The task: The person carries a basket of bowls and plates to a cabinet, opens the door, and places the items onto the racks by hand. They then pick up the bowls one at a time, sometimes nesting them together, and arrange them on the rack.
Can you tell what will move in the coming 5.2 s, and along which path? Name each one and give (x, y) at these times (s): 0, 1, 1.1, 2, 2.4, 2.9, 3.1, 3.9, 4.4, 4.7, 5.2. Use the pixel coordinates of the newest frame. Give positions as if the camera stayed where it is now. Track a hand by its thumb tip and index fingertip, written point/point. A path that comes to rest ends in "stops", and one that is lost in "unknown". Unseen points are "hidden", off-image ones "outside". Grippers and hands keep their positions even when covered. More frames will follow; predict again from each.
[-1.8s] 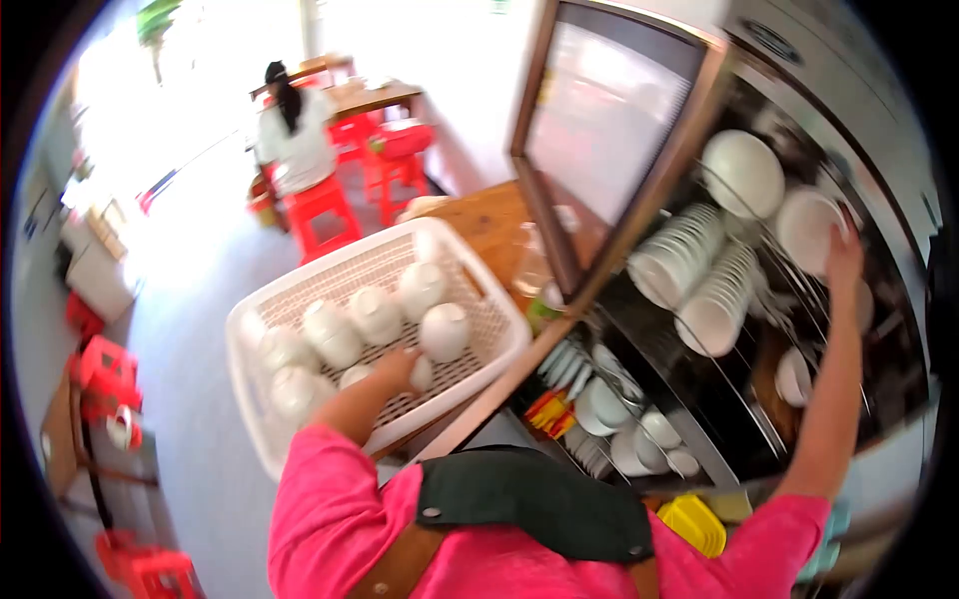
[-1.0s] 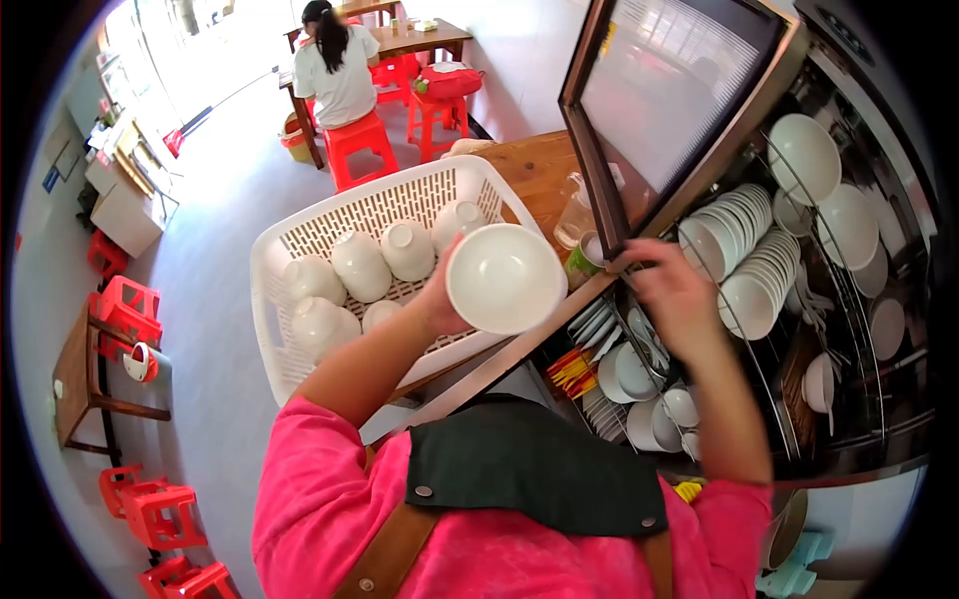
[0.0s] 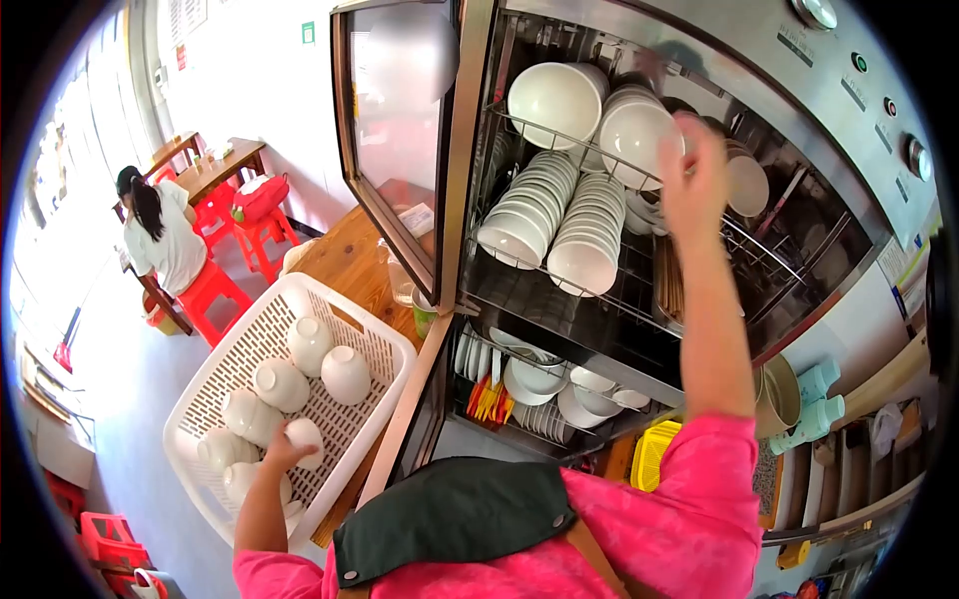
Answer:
white ceramic bowl: (304, 442) (655, 150) (658, 148) (649, 147) (637, 146) (639, 145) (642, 149) (650, 148) (649, 127) (669, 159) (559, 304)
white ceramic bowl: (246, 482) (259, 485) (261, 484) (367, 392) (384, 359) (385, 357) (383, 355) (752, 183) (694, 149) stops
left hand: (314, 452)/(288, 419) (273, 499)/(231, 458) (275, 501)/(237, 456) (340, 411)/(330, 354) (351, 373)/(357, 330) (356, 368)/(363, 328) (356, 365)/(361, 323) (625, 121)/(622, 98) (628, 94)/(611, 85) (633, 124)/(618, 117) (522, 270)/(533, 246)
right hand: (650, 151)/(668, 128) (697, 138)/(703, 121) (696, 137)/(700, 126) (418, 321)/(423, 286) (662, 136)/(668, 106) (665, 131)/(668, 104) (675, 130)/(679, 107) (785, 201)/(786, 164) (710, 134)/(710, 123) (735, 172)/(706, 144) (550, 331)/(600, 292)

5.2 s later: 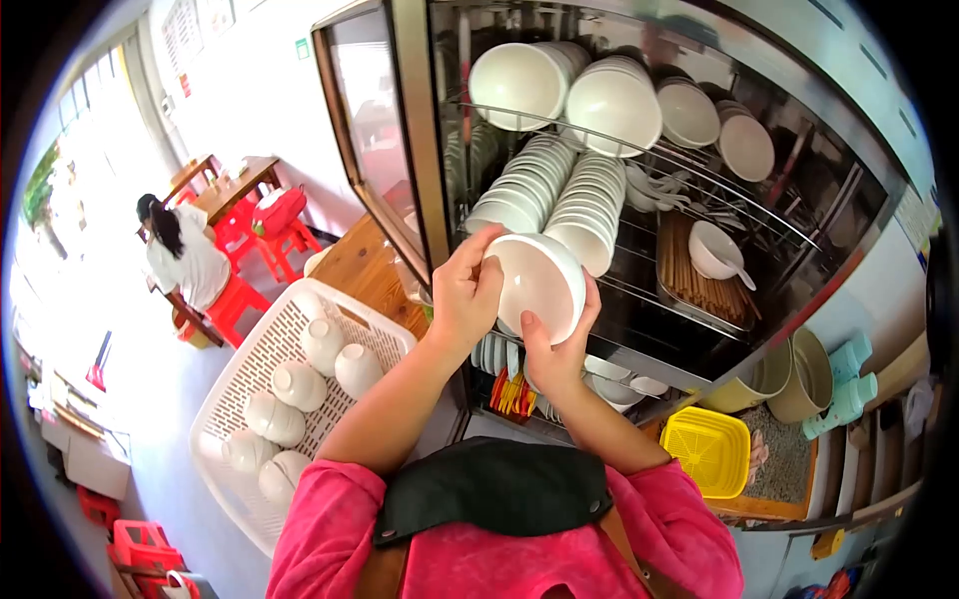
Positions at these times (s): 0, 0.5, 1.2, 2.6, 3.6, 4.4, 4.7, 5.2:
white ceramic bowl: (535, 288) (485, 293) (481, 300) (464, 310) (486, 303) (484, 304) (466, 327) (455, 338)
left hand: (491, 256)/(500, 230) (437, 272)/(452, 248) (443, 294)/(454, 261) (428, 304)/(434, 268) (482, 360)/(482, 322) (475, 355)/(471, 316) (464, 316)/(448, 281) (459, 312)/(449, 294)
right hand: (528, 316)/(581, 272) (473, 324)/(527, 274) (484, 332)/(521, 279) (469, 344)/(506, 288) (513, 319)/(514, 285) (527, 307)/(497, 291) (509, 311)/(478, 304) (487, 325)/(476, 310)

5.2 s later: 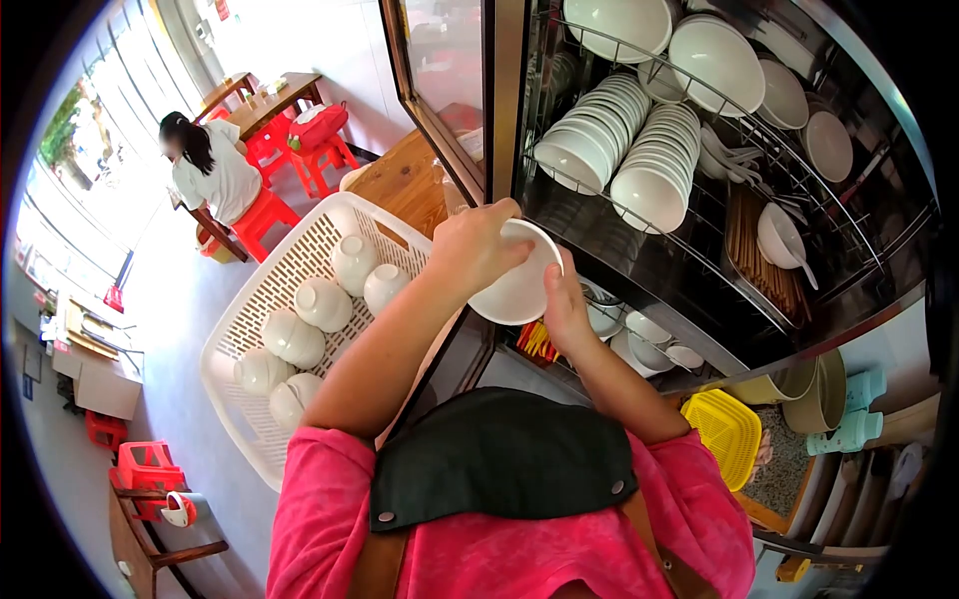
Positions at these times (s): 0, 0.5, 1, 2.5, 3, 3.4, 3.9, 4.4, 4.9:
white ceramic bowl: (512, 273) (516, 272) (540, 253) (562, 246) (578, 235) (579, 235) (697, 214) (724, 73) (714, 67)
small white dish: hidden hidden hidden hidden hidden hidden hidden (292, 433) (315, 432)
left hand: (522, 244)/(512, 223) (527, 244)/(512, 221) (509, 237)/(513, 198) (561, 248)/(559, 231) (563, 241)/(564, 226) (567, 234)/(569, 219) (511, 277)/(523, 258) (269, 335)/(264, 347) (318, 460)/(321, 437)
right hand: (553, 263)/(538, 244) (553, 262)/(538, 243) (585, 247)/(560, 234) (571, 295)/(604, 228) (601, 270)/(621, 217) unknown

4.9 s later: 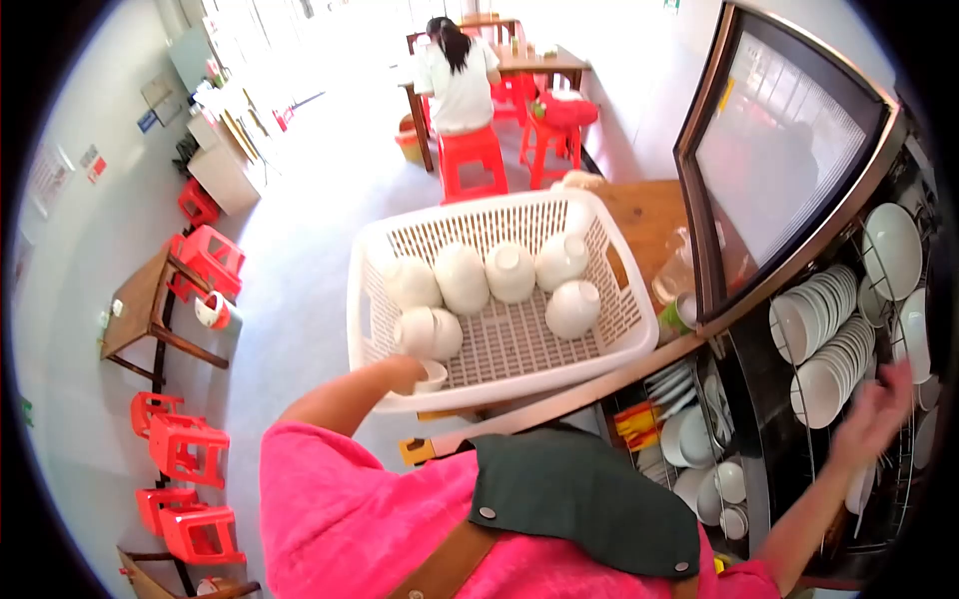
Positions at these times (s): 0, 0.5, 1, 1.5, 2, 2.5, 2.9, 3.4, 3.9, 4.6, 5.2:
white ceramic bowl: (424, 377) (553, 318) (667, 366) (694, 416) (691, 428) (682, 431) (679, 435) (677, 438) (704, 438) (863, 434) (909, 348)
small white dish: (427, 371) (553, 320) (666, 363) (697, 518) (734, 515) (719, 508) (732, 525) (731, 518) (733, 526) stops
left hand: (407, 394)/(424, 377) (510, 355)/(515, 343) (651, 340)/(660, 329) (681, 381)/(690, 385) (687, 395)/(691, 394) (680, 402)/(680, 406) (679, 402)/(681, 410) (677, 413)/(681, 412) (704, 410)/(714, 411) (715, 406)/(740, 356) (440, 344)/(424, 306)
right hand: (878, 386)/(899, 366) (605, 346)/(592, 336) (670, 372)/(650, 377) (705, 526)/(718, 512) (734, 527)/(732, 527) (711, 516)/(717, 510) (734, 538)/(739, 536) (720, 530)/(727, 524) (708, 522)/(728, 516) (855, 461)/(883, 446) unknown

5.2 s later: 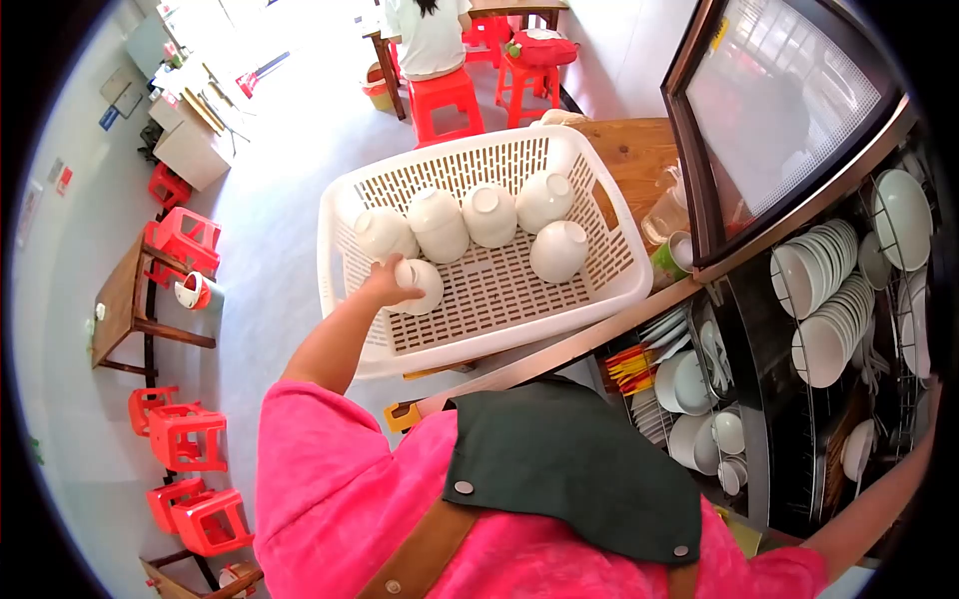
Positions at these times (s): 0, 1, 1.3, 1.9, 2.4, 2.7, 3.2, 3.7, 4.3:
white ceramic bowl: (417, 286) (700, 336) hidden (925, 343) (921, 342) (929, 357) hidden hidden hidden
left hand: (418, 297)/(398, 258) (691, 370)/(714, 265) (513, 296)/(515, 257) (501, 252)/(490, 244) (921, 311)/(916, 268) (920, 289)/(912, 264) (869, 326)/(869, 313) (557, 427)/(577, 418) (752, 357)/(762, 351)

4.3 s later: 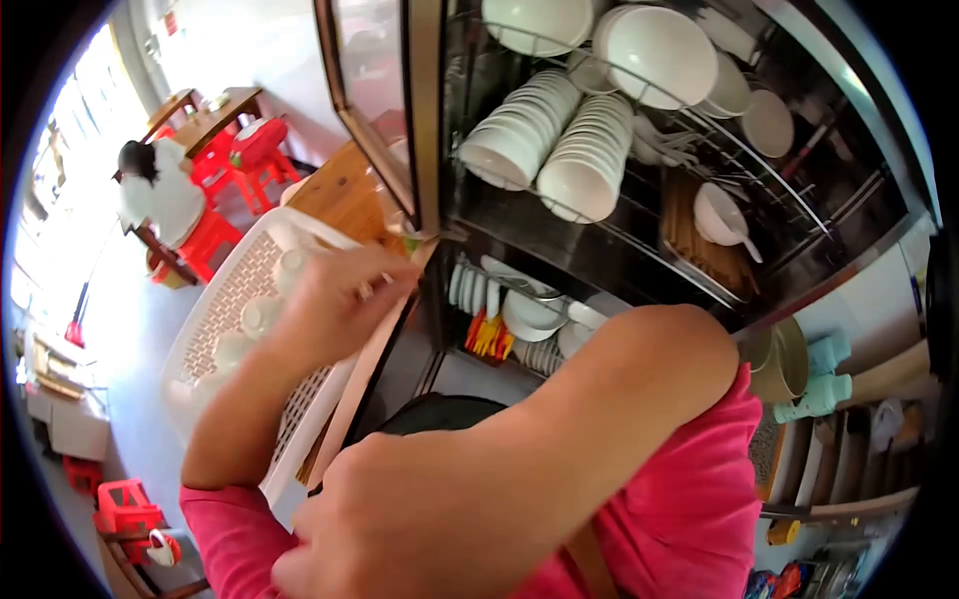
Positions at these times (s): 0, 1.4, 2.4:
left hand: (400, 282)/(410, 268) (535, 9)/(520, 12) outside
right hand: (378, 553)/(402, 520) (711, 76)/(731, 49) outside

